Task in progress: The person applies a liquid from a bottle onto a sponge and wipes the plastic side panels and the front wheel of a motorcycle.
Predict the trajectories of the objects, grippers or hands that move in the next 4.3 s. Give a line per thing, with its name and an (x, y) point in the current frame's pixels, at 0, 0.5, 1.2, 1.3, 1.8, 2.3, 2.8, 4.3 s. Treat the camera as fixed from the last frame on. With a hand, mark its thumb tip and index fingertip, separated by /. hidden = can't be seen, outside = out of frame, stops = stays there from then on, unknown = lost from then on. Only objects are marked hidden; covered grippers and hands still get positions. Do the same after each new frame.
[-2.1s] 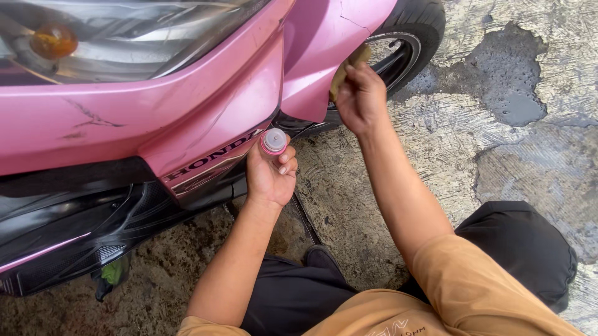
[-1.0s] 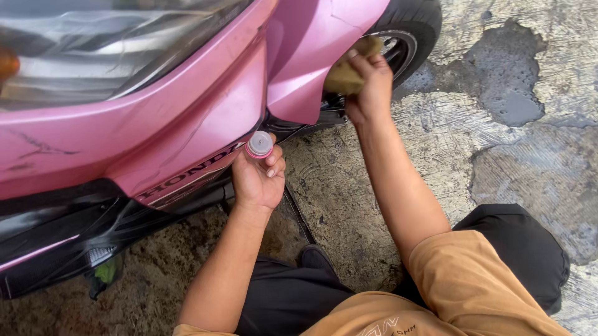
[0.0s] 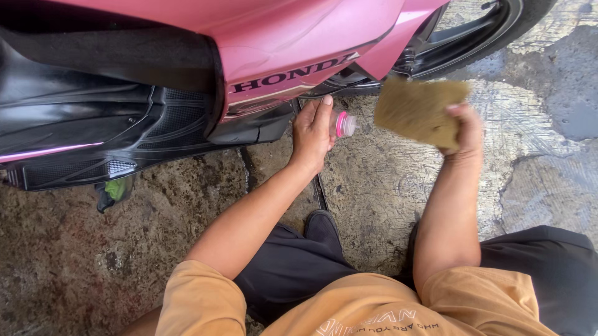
small clear bottle with pink collar: (340, 125) (319, 113) (293, 140) (284, 138) (274, 127) (285, 133) (302, 139) (329, 116)
dirty yellow-brown sponge: (419, 111) (352, 125) (315, 120) (297, 110) (287, 113) (277, 116) (266, 120) (361, 98)
left hand: (328, 100)/(329, 116) (335, 98)/(311, 103) (276, 127)/(296, 134) (267, 125)/(288, 132) (268, 114)/(282, 122) (283, 108)/(296, 127) (296, 108)/(310, 133) (322, 91)/(336, 110)
right hand: (446, 108)/(434, 86) (382, 114)/(357, 103) (330, 115)/(318, 111) (305, 117)/(297, 112) (275, 110)/(271, 109) (272, 114)/(268, 120) (320, 143)/(317, 151) (350, 102)/(350, 98)

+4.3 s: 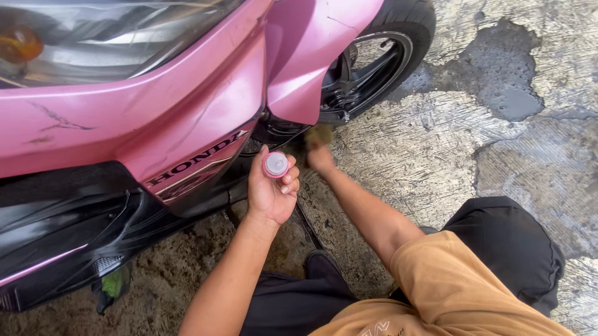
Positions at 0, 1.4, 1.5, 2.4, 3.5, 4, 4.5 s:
small clear bottle with pink collar: (275, 166) (314, 146) (335, 143) (444, 138) (365, 66) (307, 61) (325, 56)
dirty yellow-brown sponge: (318, 136) (467, 1) outside (434, 74) (407, 95) (332, 34) (320, 35)
left hand: (262, 148)/(279, 160) (303, 121)/(320, 136) (323, 114)/(338, 130) (410, 100)/(430, 121) (321, 42)/(352, 49) (277, 42)/(304, 44) (281, 46)/(311, 43)
right hand: (308, 143)/(309, 139) (462, 8)/outside outside (442, 83)/(437, 83) (402, 90)/(402, 98) (343, 42)/(339, 35) (347, 62)/(335, 53)

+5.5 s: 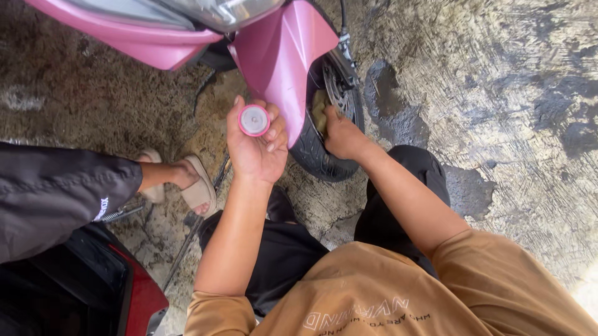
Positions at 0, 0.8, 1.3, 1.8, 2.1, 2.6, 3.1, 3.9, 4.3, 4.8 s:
small clear bottle with pink collar: (254, 121) (258, 105) (265, 93) (270, 98) (269, 102) (265, 92) (257, 99) (276, 98) (277, 97) (273, 101)
dirty yellow-brown sponge: (320, 110) (325, 123) (321, 116) (319, 113) (323, 113) (321, 113) (332, 146) (352, 134) (328, 131) (338, 133)
left hand: (234, 101)/(258, 113) (229, 74)/(256, 86) (239, 58)/(262, 84) (243, 67)/(265, 84) (244, 66)/(269, 86) (243, 63)/(265, 84) (236, 67)/(260, 89) (253, 69)/(274, 85) (253, 69)/(276, 83) (249, 71)/(271, 87)
right hand: (329, 132)/(325, 106) (321, 120)/(324, 114) (322, 117)/(320, 108) (321, 112)/(327, 110) (317, 121)/(321, 97) (326, 120)/(321, 105) (322, 145)/(317, 135) (342, 150)/(343, 137) (327, 142)/(330, 132) (333, 134)/(332, 133)

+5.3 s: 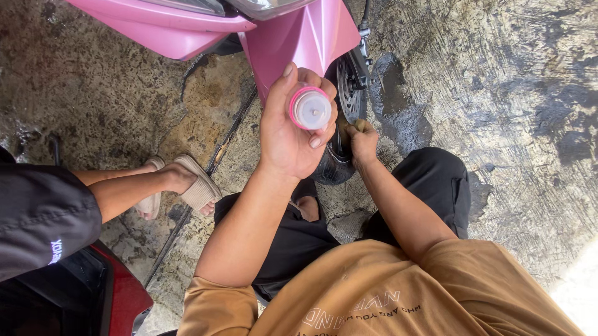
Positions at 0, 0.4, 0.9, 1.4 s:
small clear bottle with pink collar: (310, 108) (320, 113) (329, 102) (332, 99)
left hand: (285, 64)/(309, 88) (295, 68)/(317, 90) (306, 61)/(329, 86) (308, 57)/(331, 80)
right hand: (348, 126)/(357, 130) (347, 127)/(350, 131) (343, 138)/(344, 134) (344, 138)/(342, 136)

